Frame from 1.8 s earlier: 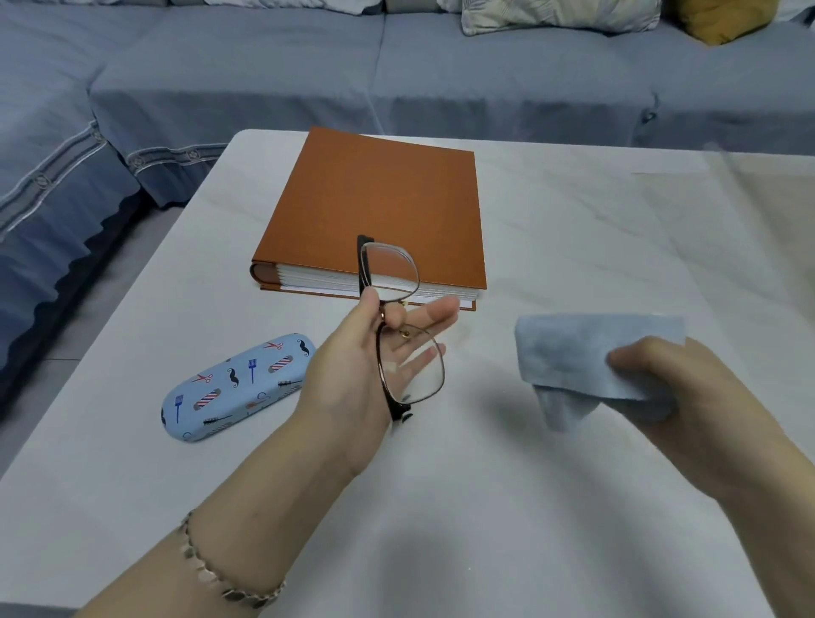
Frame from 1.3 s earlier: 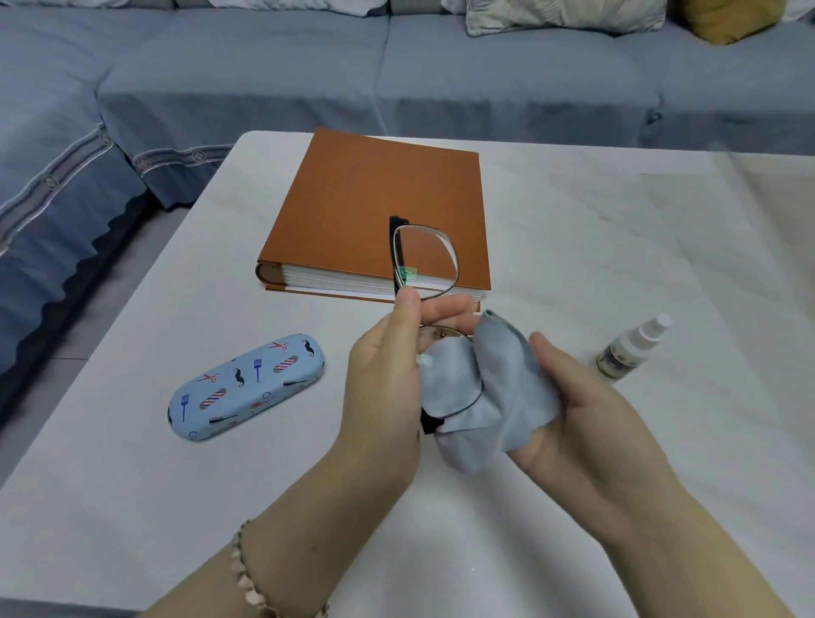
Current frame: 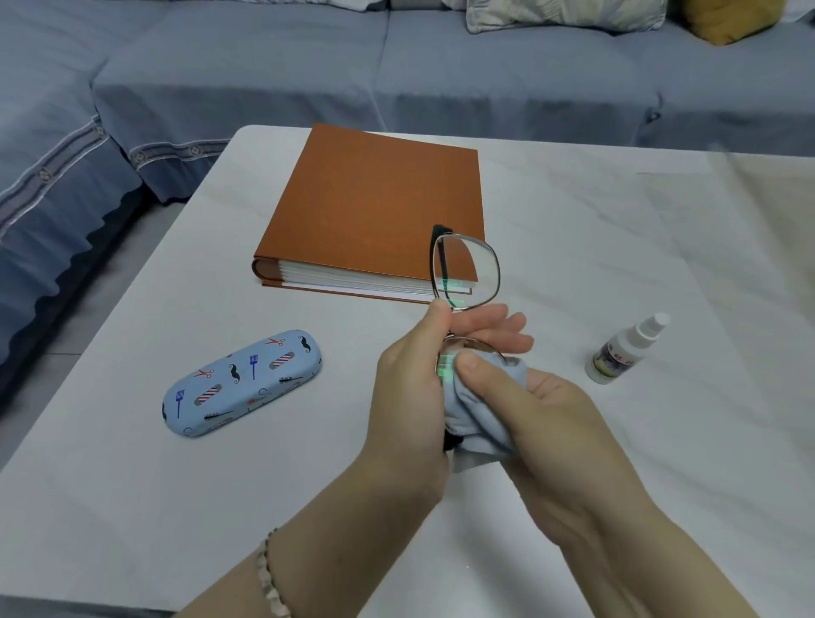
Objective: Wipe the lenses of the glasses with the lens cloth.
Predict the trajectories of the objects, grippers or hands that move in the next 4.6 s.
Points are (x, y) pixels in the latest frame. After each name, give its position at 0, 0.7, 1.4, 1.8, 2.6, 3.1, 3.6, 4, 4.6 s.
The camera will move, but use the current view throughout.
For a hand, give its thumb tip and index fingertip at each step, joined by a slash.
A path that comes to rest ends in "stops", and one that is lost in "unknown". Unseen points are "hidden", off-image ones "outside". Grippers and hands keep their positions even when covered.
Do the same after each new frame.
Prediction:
black-framed glasses: (463, 325) (428, 317) (479, 298) (449, 384) (469, 398) (471, 408) (476, 416) (462, 413) (453, 413)
light blue lens cloth: (481, 408) (466, 395) (565, 363) (547, 355) (500, 352) (500, 366) (511, 388) (488, 376) (521, 404)
left hand: (438, 302)/(513, 327) (413, 292)/(468, 295) (438, 330)/(446, 338) (474, 414)/(468, 394) (499, 400)/(503, 420) (492, 398)/(498, 424) (507, 421)/(508, 440) (479, 409)/(482, 433) (477, 424)/(475, 442)
right hand: (432, 374)/(430, 397) (472, 355)/(447, 438) (538, 334)/(540, 396) (507, 357)/(538, 390) (503, 288)/(469, 328) (506, 319)/(479, 381) (484, 328)/(497, 373) (482, 332)/(474, 392) (490, 347)/(545, 426)

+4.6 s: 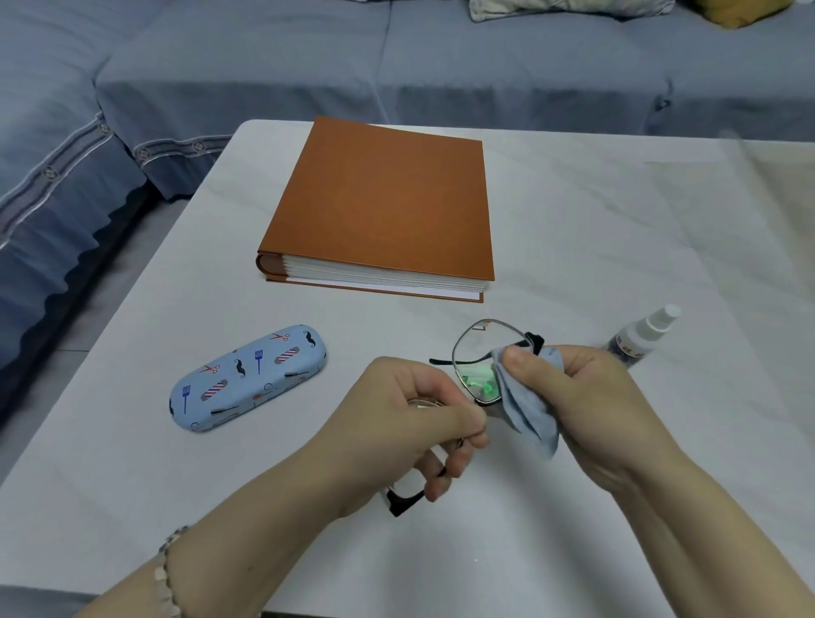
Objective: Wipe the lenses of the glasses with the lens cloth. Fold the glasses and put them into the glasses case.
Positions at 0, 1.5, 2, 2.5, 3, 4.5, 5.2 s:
black-framed glasses: (458, 408) (449, 371) (437, 347) (441, 362) (462, 378) (458, 384) (455, 402)
light blue lens cloth: (527, 398) (589, 426) stops
blue patterned glasses case: (247, 377) (247, 377) (247, 377) (247, 377) (247, 377) (321, 378) (315, 400)
left hand: (483, 418)/(481, 437) (473, 373)/(475, 393) (445, 326)/(459, 337) (452, 348)/(464, 360) (331, 357)/(345, 336) (316, 343)/(324, 370) (311, 364)/(315, 380)
right hand: (496, 341)/(552, 420) (545, 332)/(541, 277) (506, 345)/(490, 310) (458, 343)/(426, 361) (452, 363)/(456, 371) (493, 351)/(486, 353) (457, 392)/(465, 398)

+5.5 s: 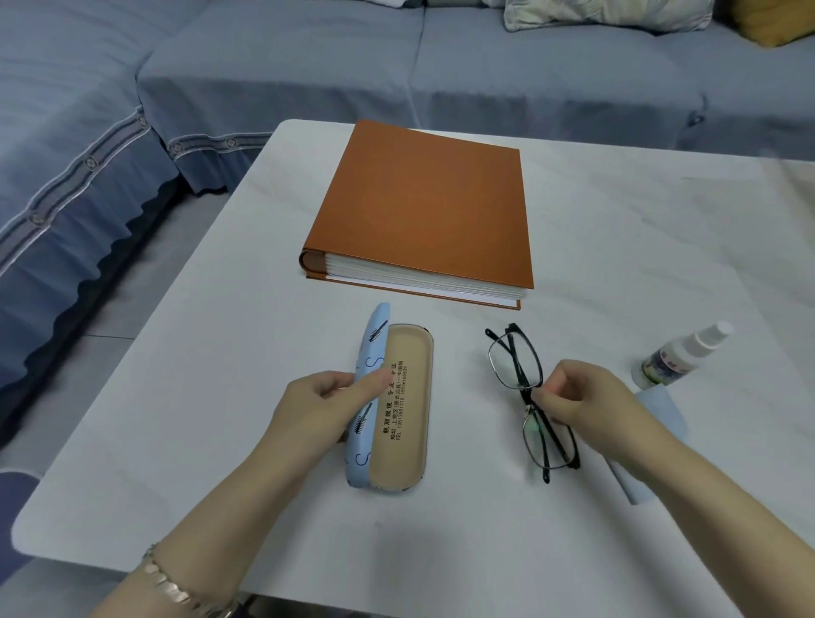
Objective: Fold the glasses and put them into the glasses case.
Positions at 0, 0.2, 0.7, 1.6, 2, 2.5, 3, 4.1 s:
black-framed glasses: (532, 400) (530, 376) (395, 425) (410, 412) (407, 417) (470, 386) (481, 396) hidden
blue patterned glasses case: (390, 403) (393, 413) (386, 413) (393, 412) (395, 414) (464, 383) (465, 393) (373, 320)
left hand: (388, 366)/(387, 380) (399, 362)/(403, 388) (403, 359)/(405, 393) (401, 364)/(412, 386) (404, 370)/(409, 390) (460, 337)/(466, 353) (479, 366)/(464, 349) (370, 345)/(368, 290)
right hand: (529, 391)/(547, 403) (527, 374)/(529, 377) (414, 410)/(398, 411) (417, 403)/(431, 350) (424, 392)/(445, 338) (506, 349)/(449, 340) (498, 357)/(461, 326) (476, 382)/(460, 377)

